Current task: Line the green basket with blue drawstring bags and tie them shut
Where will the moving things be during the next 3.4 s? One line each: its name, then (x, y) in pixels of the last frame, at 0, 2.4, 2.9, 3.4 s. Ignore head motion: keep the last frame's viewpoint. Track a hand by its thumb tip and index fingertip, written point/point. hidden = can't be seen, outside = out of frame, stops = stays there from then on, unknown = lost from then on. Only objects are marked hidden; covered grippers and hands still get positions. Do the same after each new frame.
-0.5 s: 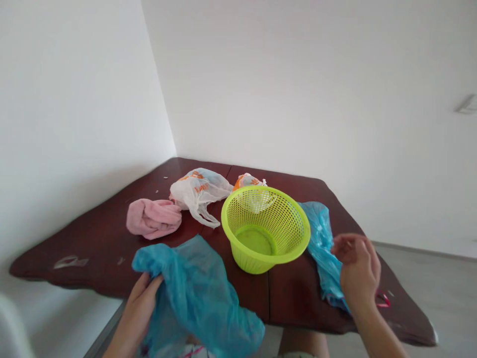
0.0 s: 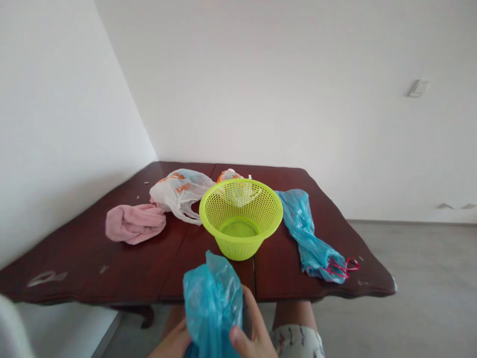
blue drawstring bag: (213, 308) (225, 336) (226, 325) (228, 335)
right hand: (233, 338)/(232, 287) outside outside outside

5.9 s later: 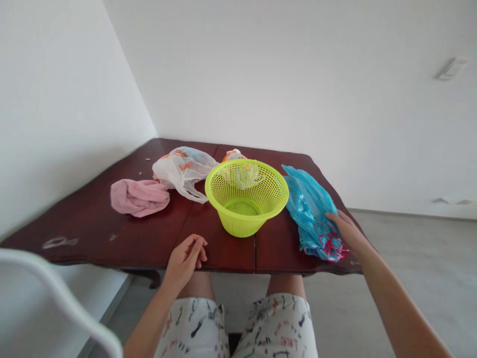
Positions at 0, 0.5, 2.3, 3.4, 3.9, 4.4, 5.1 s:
blue drawstring bag: (312, 204) (307, 207) (311, 203) (311, 203) (311, 203) (303, 208) (305, 207)
small white plastic bag with orange print: (236, 158) (236, 158) hidden (193, 156) stops
right hand: (325, 212)/(323, 212) (306, 216)/(315, 199) (292, 217)/(297, 206) (293, 216)/(297, 206) (297, 215)/(296, 209) (302, 198)/(301, 202) (309, 204)/(305, 203)

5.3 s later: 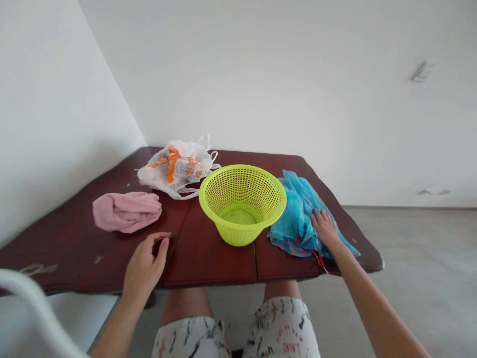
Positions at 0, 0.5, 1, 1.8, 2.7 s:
blue drawstring bag: (312, 209) (317, 210) (336, 212) (321, 208) (323, 212)
right hand: (310, 212)/(313, 210) (330, 211)/(326, 207) (343, 214)/(342, 206) (315, 210)/(310, 196) (286, 238)/(279, 219)

